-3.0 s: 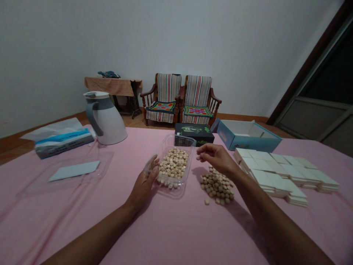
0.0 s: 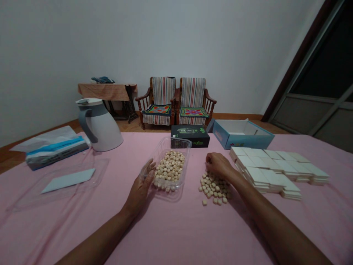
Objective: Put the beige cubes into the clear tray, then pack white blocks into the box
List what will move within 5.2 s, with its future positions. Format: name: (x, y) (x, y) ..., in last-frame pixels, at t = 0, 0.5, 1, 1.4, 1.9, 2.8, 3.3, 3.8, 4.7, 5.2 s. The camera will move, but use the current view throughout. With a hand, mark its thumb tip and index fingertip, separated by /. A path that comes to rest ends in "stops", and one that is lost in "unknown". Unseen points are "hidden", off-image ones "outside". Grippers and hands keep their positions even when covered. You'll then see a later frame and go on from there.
right hand: (210, 163)/(207, 162) (198, 149)/(195, 146) (214, 163)/(214, 164) (209, 160)/(206, 159) (204, 158)/(200, 157) (200, 155)/(193, 154) (193, 169)/(188, 171) (199, 158)/(187, 152) (192, 156)/(189, 152) (210, 169)/(209, 169)

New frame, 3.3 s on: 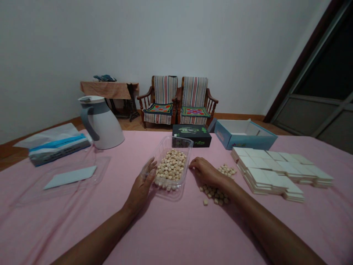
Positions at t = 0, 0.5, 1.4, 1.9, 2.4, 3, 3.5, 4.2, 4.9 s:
right hand: (194, 169)/(189, 171) (200, 158)/(188, 151) (194, 156)/(191, 151) (211, 169)/(210, 169) (202, 160)/(200, 159) (207, 175)/(203, 175) (194, 157)/(193, 153) (208, 169)/(204, 169) (207, 170)/(205, 170)

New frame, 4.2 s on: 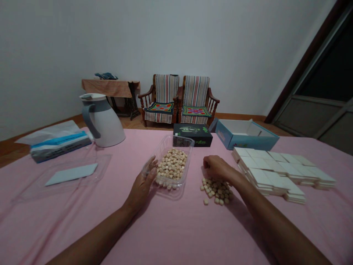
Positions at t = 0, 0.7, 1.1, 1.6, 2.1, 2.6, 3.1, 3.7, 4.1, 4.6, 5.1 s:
clear plastic tray: (173, 167) (173, 167) (173, 167) (173, 167) (173, 167) (173, 167) (171, 167) (167, 167) stops
pile of small beige cubes: (217, 189) (217, 189) (217, 189) (215, 185) (215, 177) (208, 176) (207, 176) (203, 179) stops
left hand: (155, 167)/(155, 158) (155, 167)/(155, 157) (156, 167)/(155, 157) (156, 167)/(156, 157) (156, 166)/(155, 157) (155, 166)/(155, 157) (155, 167)/(151, 157) (151, 168)/(147, 158) (149, 167)/(147, 158) (150, 168)/(149, 157) (154, 171)/(152, 158)
right hand: (209, 169)/(205, 169) (208, 169)/(206, 170) (198, 152)/(196, 150) (210, 189)/(213, 167) (201, 184)/(202, 167) (211, 162)/(211, 155) (206, 164)/(201, 157) (205, 173)/(201, 171) (205, 166)/(202, 165) (196, 149)/(192, 149) (200, 157)/(195, 155)

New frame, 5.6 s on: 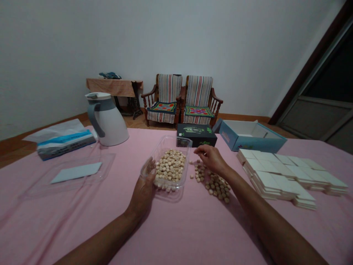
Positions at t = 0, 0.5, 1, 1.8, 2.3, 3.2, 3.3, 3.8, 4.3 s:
right hand: (199, 155)/(194, 154) (201, 158)/(196, 156) (195, 159)/(191, 161) (197, 148)/(193, 145) (201, 166)/(196, 166) (200, 159)/(195, 159) (199, 163)/(195, 163) (199, 164)/(196, 163) (196, 149)/(194, 147)

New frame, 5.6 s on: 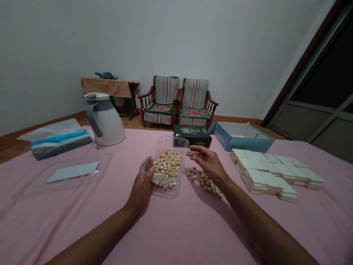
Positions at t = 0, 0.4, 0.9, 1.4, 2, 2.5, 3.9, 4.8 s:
right hand: (192, 156)/(191, 150) (197, 167)/(193, 168) (196, 153)/(193, 148) (206, 157)/(201, 154) (204, 157)/(200, 157) (192, 151)/(186, 148) (195, 159)/(190, 158) (194, 155)/(190, 153)

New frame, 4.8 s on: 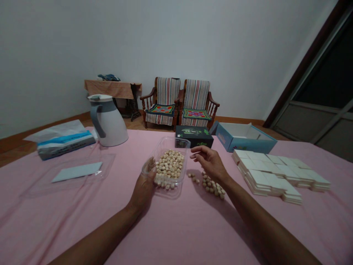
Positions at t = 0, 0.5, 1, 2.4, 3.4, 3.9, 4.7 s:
right hand: (196, 156)/(192, 153) (195, 176)/(192, 177) (196, 158)/(193, 155) (197, 161)/(192, 160) (204, 155)/(200, 154) (210, 164)/(206, 163) (199, 153)/(197, 150)

